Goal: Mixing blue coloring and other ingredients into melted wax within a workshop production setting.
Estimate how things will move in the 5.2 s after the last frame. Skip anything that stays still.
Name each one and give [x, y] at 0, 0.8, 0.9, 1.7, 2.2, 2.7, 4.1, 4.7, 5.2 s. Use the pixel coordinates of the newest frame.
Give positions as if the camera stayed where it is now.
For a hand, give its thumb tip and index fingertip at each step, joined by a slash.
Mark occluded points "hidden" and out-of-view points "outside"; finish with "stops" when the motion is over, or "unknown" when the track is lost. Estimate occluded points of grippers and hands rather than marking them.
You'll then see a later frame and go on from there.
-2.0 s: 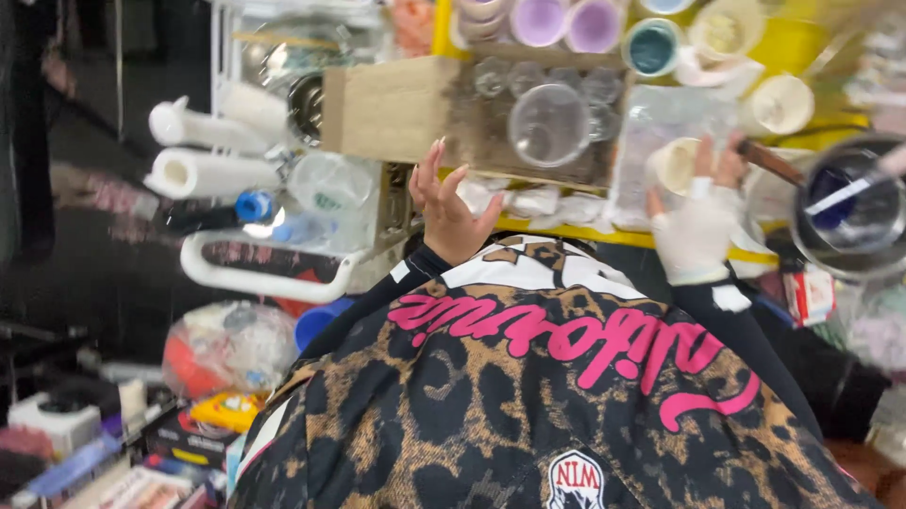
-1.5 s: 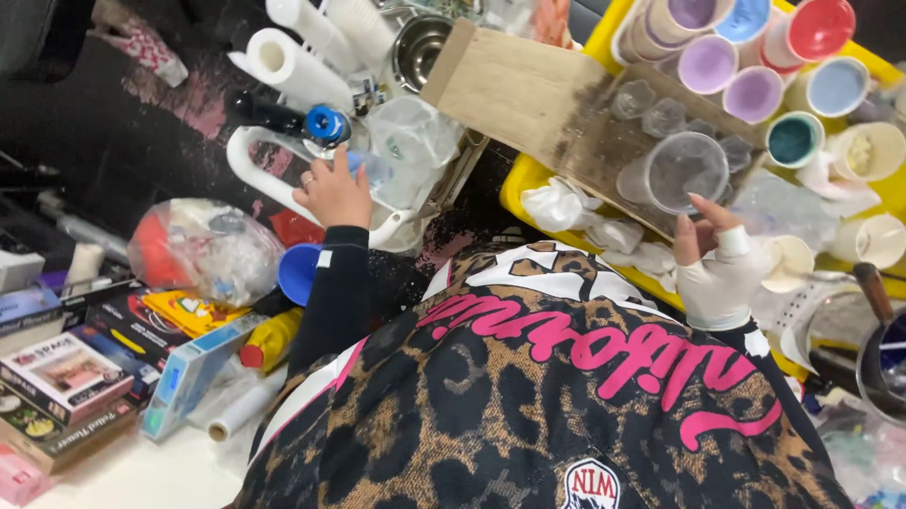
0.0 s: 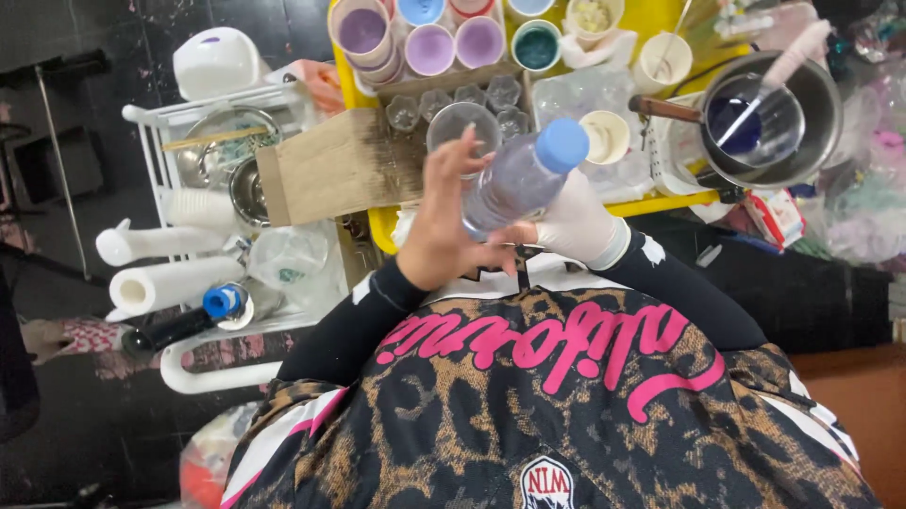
clear plastic water bottle: [512, 184] [474, 242] [467, 248] [397, 181] [385, 177] [376, 175] [374, 136] [383, 111] [371, 88]
light blue bottle cap: [562, 143] hidden hidden [551, 173] [518, 184] hidden [508, 166] [511, 165] [517, 172]
left hand: [523, 268]/[466, 129] [471, 273]/[489, 218] [455, 286]/[477, 228] [388, 209]/[378, 161] [366, 207]/[363, 152] [336, 193]/[351, 147] [337, 123]/[369, 95] [360, 95]/[397, 80] [399, 86]/[423, 70]
right hand: [495, 240]/[499, 159] [519, 230]/[463, 198] [510, 235]/[450, 211] [538, 188]/[532, 162] [517, 191]/[494, 163] [518, 197]/[469, 170] [518, 191]/[486, 177] [515, 189]/[489, 178] [511, 184]/[501, 163]

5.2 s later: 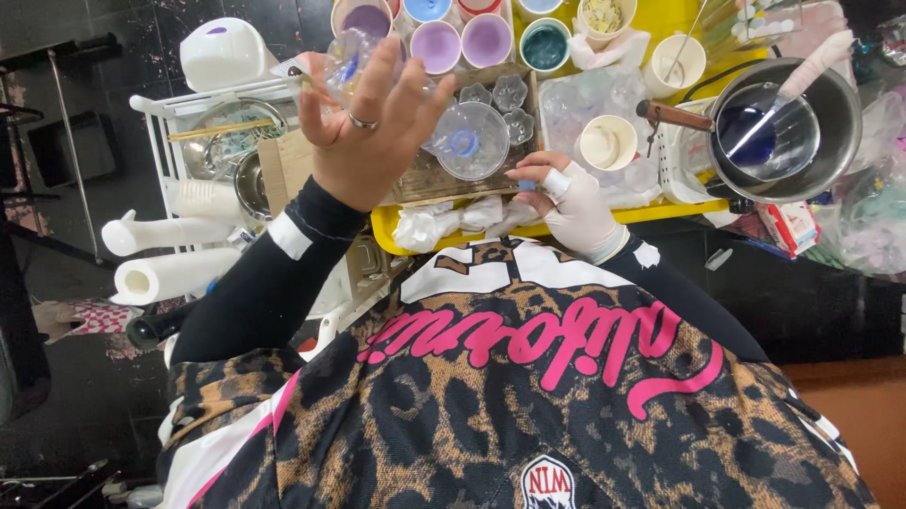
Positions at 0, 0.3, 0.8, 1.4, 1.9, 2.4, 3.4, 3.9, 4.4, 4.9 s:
clear plastic water bottle: [385, 93] [403, 133] [413, 195] [410, 201] [401, 225] [137, 315] [215, 301] [253, 293] stops
light blue bottle cap: [527, 184] [533, 165] [495, 190] [504, 197] [469, 218] [22, 354] hidden hidden [245, 298] [245, 298]
clear plastic cup: [471, 140] [471, 140] [471, 140] [471, 140] [471, 140] [471, 140] [471, 140] [471, 140] [468, 151] [462, 173]
white paper cup: [606, 143] [606, 143] [606, 143] [606, 143] [606, 143] [606, 143] [606, 143] [603, 132] [555, 167] [467, 154]
left hand: [413, 97]/[438, 82] [360, 134]/[397, 91] [392, 216]/[421, 155] [396, 197]/[433, 174] [474, 238]/[459, 180] [255, 286]/[213, 273] [273, 286]/[223, 289] [440, 188]/[384, 139] [499, 184]/[429, 111] [490, 190]/[434, 128]
right hand: [520, 198]/[511, 177] [521, 183]/[526, 158] [509, 197]/[501, 173] [508, 183]/[499, 167] [482, 229]/[476, 201] [471, 215]/[455, 187] [506, 194]/[499, 185] [578, 176]/[581, 139] [559, 206]/[548, 187] [494, 212]/[461, 199]

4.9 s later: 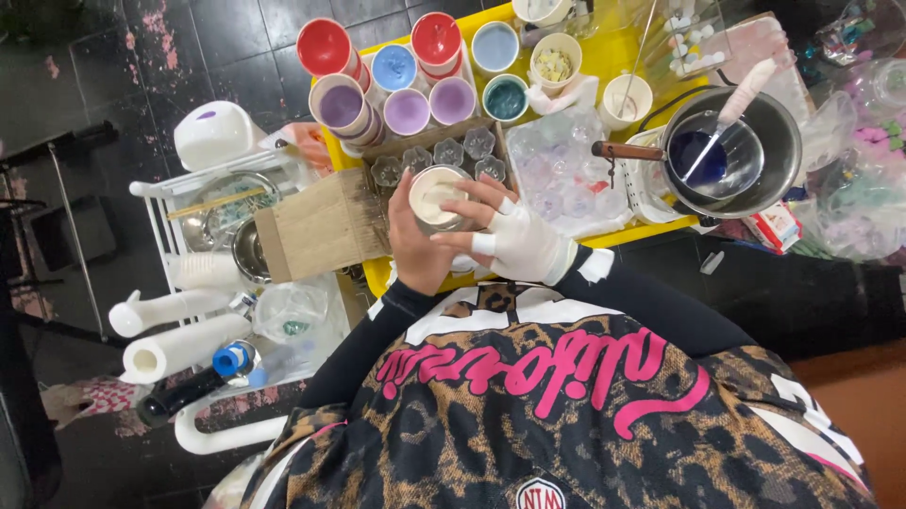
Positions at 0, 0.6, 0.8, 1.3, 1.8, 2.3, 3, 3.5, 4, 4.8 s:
clear plastic cup: [437, 212] [464, 130] [479, 70] [483, 51] [479, 56] [424, 54] stops
white paper cup: [439, 195] [470, 105] [483, 47] [485, 31] [479, 42] [439, 44] stops
metal stirrer with pale pink handle: [731, 113] [731, 113] [731, 113] [731, 113] [731, 113] [731, 113] [534, 147] [537, 201] [569, 200] [560, 221]
small steel pan with wooden handle: [713, 156] [713, 156] [713, 156] [713, 156] [713, 156] [713, 156] [517, 187] [509, 188] [504, 181] [508, 180]
left hand: [467, 224]/[407, 175] [483, 149]/[442, 56] [498, 95]/[460, 3] [490, 80]/outside [487, 91]/[462, 11] [476, 98]/outside [465, 190]/[461, 169] [467, 207]/[459, 196] [458, 205]/[449, 199] [460, 206]/[456, 198]
right hand: [472, 244]/[438, 238] [680, 234]/[681, 228] [687, 226]/[689, 220] [673, 208]/[670, 203] [656, 200]/[653, 191] [643, 177]/[641, 162] [556, 134]/[556, 89] [545, 214]/[553, 193] [571, 216]/[578, 208] [560, 232]/[570, 226]

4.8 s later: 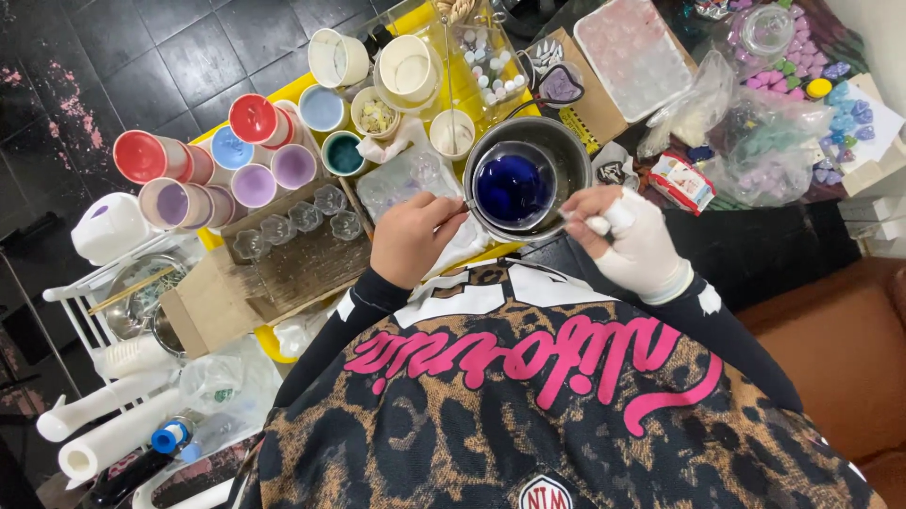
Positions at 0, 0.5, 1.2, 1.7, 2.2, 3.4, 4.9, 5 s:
metal stirrer with pale pink handle: [572, 216] [559, 200] [565, 226] [563, 226] [563, 224] [550, 200] [535, 214] [547, 195]
right hand: [570, 225]/[578, 218] [559, 221]/[563, 213] [568, 230]/[565, 220] [567, 232]/[565, 220] [569, 229]/[565, 218] [552, 226]/[549, 220] [538, 230]/[535, 214] [551, 217]/[548, 202]

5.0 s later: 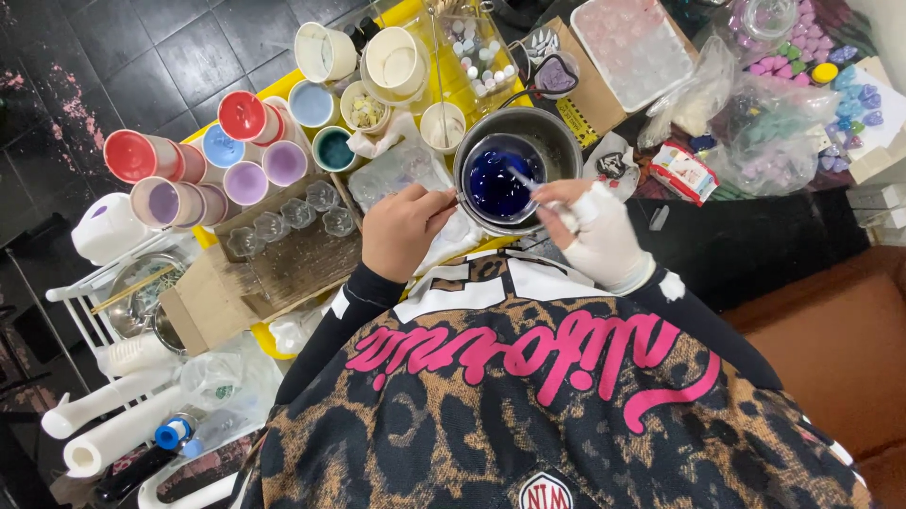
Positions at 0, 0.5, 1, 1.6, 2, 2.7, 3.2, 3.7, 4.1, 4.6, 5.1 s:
metal stirrer with pale pink handle: [539, 192] [537, 197] [557, 200] [562, 192] [569, 185] [560, 192] [573, 203] [579, 181] [568, 171] [593, 160] [590, 191]
right hand: [544, 214]/[541, 200] [533, 217]/[535, 198] [567, 194]/[577, 190] [567, 193]/[578, 187] [594, 170]/[612, 170] [578, 205]/[597, 203] [592, 229]/[613, 228] [597, 178]/[616, 170] [587, 148]/[606, 143] [624, 144]/[646, 138] [627, 174]/[643, 171]

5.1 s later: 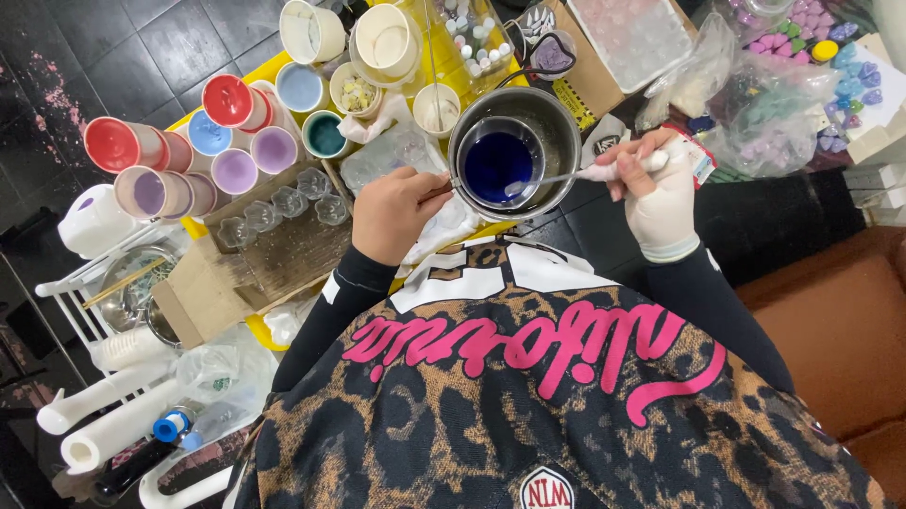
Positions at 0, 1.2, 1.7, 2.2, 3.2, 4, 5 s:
metal stirrer with pale pink handle: [587, 174] [568, 135] [588, 118] [580, 194] [574, 230] [581, 185] [545, 158]
right hand: [626, 155]/[643, 152] [558, 117]/[558, 102] [625, 96]/[632, 90] [593, 194]/[607, 187] [584, 245]/[600, 248] [571, 183]/[586, 173] [567, 140]/[569, 137]

